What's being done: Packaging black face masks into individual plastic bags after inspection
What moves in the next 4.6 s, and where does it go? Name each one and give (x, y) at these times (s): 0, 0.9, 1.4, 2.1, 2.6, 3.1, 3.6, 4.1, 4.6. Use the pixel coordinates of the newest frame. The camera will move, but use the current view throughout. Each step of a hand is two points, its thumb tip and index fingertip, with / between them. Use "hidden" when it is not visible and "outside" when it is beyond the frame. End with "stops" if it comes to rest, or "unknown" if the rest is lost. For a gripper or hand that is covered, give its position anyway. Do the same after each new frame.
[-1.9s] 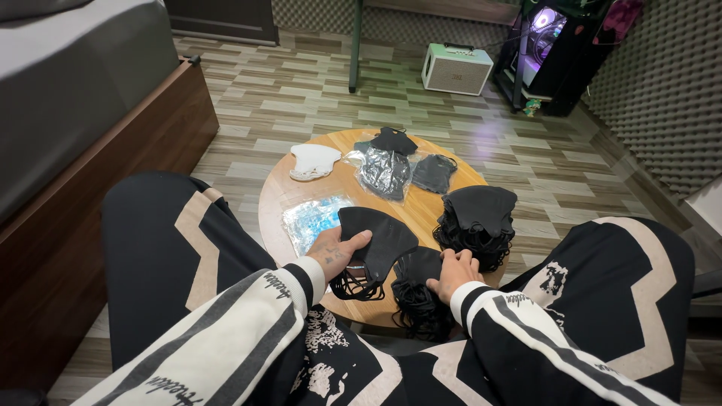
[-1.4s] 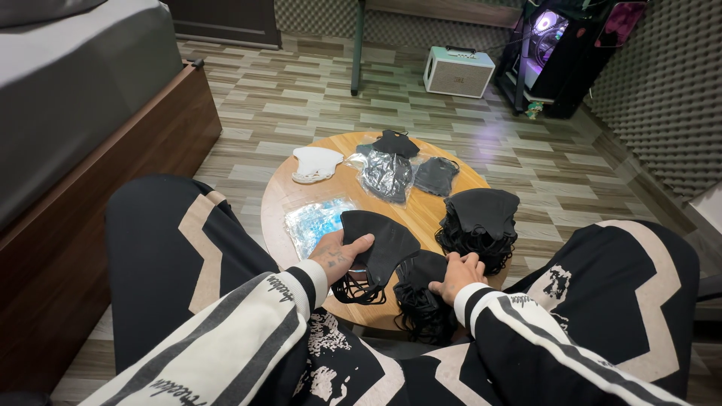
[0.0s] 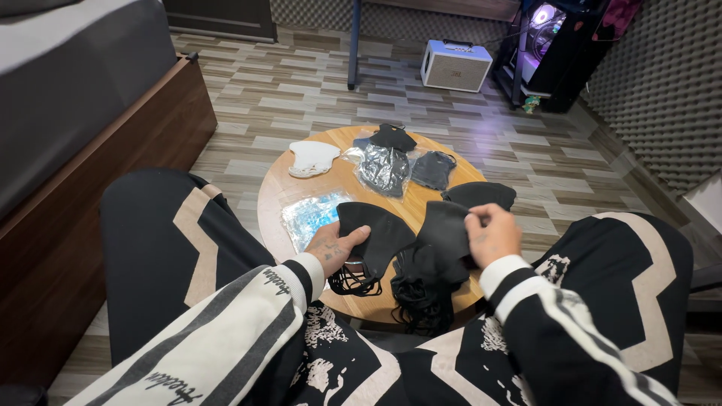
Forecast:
small stack of black masks: (376, 237) (375, 247) (382, 243) (387, 243) (396, 246) (411, 243) (419, 251) stops
black face mask: (447, 233) (382, 236) (385, 235) hidden hidden hidden hidden hidden hidden
clear plastic bag with blue print: (314, 220) (314, 220) (314, 220) (314, 220) (314, 220) (314, 220) (329, 231) (330, 230) (335, 228)
left hand: (366, 225)/(361, 228) (381, 229)/(375, 234) (385, 217)/(381, 227) (360, 193)/(376, 198) (386, 229)/(378, 225) (371, 226)/(358, 232) (304, 269)/(312, 249) (306, 256)/(326, 255) (336, 226)/(327, 222)
right hand: (468, 218)/(470, 214) (405, 227)/(410, 223) (399, 216)/(406, 215) (399, 221)/(390, 232) (399, 217)/(399, 223) (410, 229)/(427, 233) (423, 237)/(449, 243) (423, 239)/(444, 244) (422, 237)/(438, 245)

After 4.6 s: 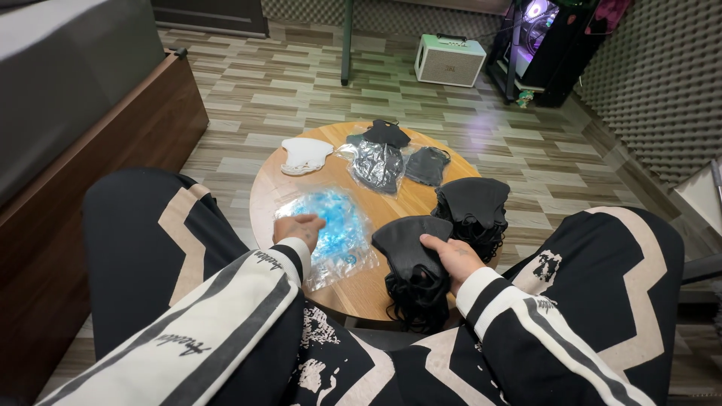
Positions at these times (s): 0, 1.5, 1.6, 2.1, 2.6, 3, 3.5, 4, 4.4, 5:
small stack of black masks: (412, 249) (401, 246) (400, 247) (400, 251) (400, 250) (415, 201) (408, 193) (390, 220) (381, 245) (399, 223)
clear plastic bag with blue print: (327, 227) (350, 222) (350, 223) (346, 236) (342, 243) (341, 242) (340, 241) (352, 234) (375, 233) (391, 214)
left hand: (329, 224)/(320, 221) (338, 206)/(342, 198) (336, 203)/(339, 200) (338, 198)/(337, 189) (336, 196)/(330, 205) (365, 215)/(357, 208) (373, 214)/(365, 206) (382, 206)/(377, 196) (409, 201)/(405, 173) (375, 220)/(370, 216)
right hand: (416, 234)/(432, 242) (407, 234)/(414, 234) (407, 236)/(411, 235) (403, 242)/(405, 240) (408, 239)/(409, 233) (422, 194)/(423, 183) (405, 183)/(403, 173) (393, 219)/(391, 212) (403, 224)/(410, 232) (418, 221)/(417, 226)

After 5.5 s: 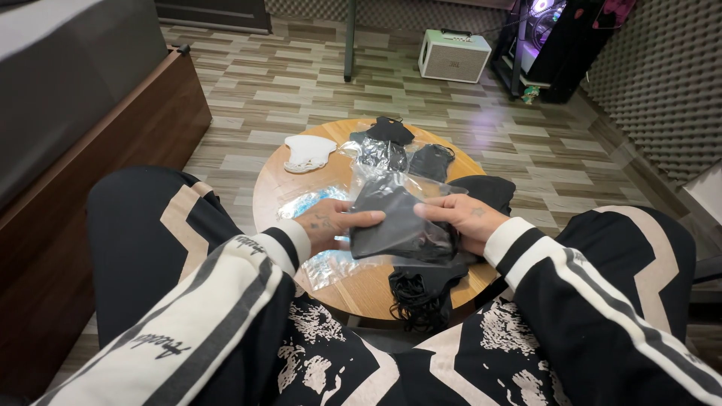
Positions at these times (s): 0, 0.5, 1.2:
small stack of black masks: (395, 221) (367, 204) (405, 173)
clear plastic bag with blue print: (397, 212) (368, 202) (401, 169)
left hand: (386, 218)/(380, 218) (367, 201)/(353, 202) (388, 196)/(371, 200)
right hand: (413, 210)/(405, 214) (440, 212)/(430, 214) (425, 199)/(428, 207)

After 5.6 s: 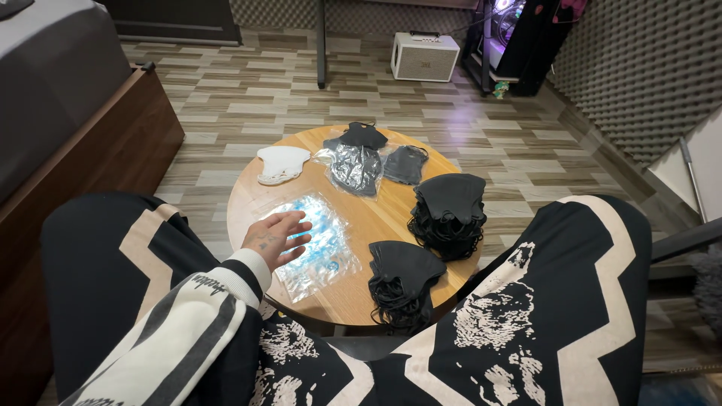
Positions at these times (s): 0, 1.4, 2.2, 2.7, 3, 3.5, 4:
thick stack of black masks: hidden hidden (495, 199) (406, 255) (399, 236) (389, 234) (404, 236)
left hand: (300, 216)/(303, 217) (304, 222)/(304, 223) (341, 187)/(350, 193) (404, 233)/(366, 203) (408, 233)/(372, 213) (397, 228)/(360, 220) (407, 222)/(369, 223)

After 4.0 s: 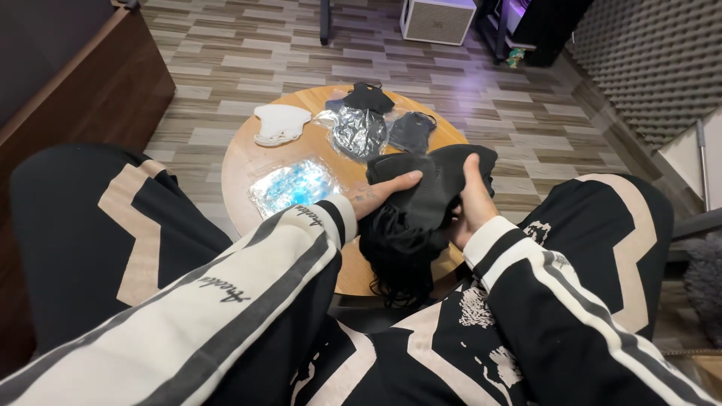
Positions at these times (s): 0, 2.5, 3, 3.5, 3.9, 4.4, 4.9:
thick stack of black masks: (414, 203) (411, 222) stops
stack of blue-printed plastic bags: hidden hidden hidden hidden (488, 92) (339, 140) (322, 151)
left hand: (421, 188)/(376, 188) (272, 166)/(272, 179) (271, 164)/(273, 175) (349, 118)/(340, 126) (467, 66)/(450, 90) (323, 120)/(318, 140) (306, 142)/(285, 150)

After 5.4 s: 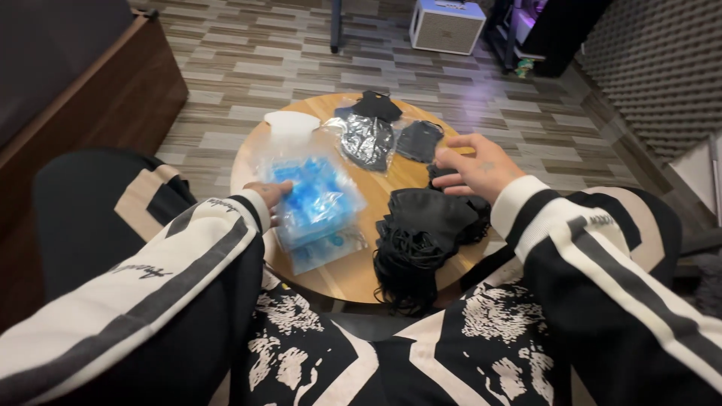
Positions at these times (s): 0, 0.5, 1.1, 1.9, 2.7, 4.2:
stack of blue-printed plastic bags: (310, 193) (310, 207) (296, 208) stops
black face mask: hidden hidden (424, 213) (442, 210) (340, 200) (344, 207)
black face mask: hidden hidden hidden hidden (425, 211) (452, 193)
left hand: (292, 183)/(266, 191) (289, 198)/(243, 201) (344, 209)/(342, 212) (343, 215)/(343, 216) (345, 186)/(331, 193) (339, 187)/(322, 199)
right hand: (436, 153)/(451, 144) (469, 179)/(483, 169) (452, 215)/(478, 200) (480, 199)/(490, 197) (453, 181)/(454, 179) (482, 191)/(485, 187)

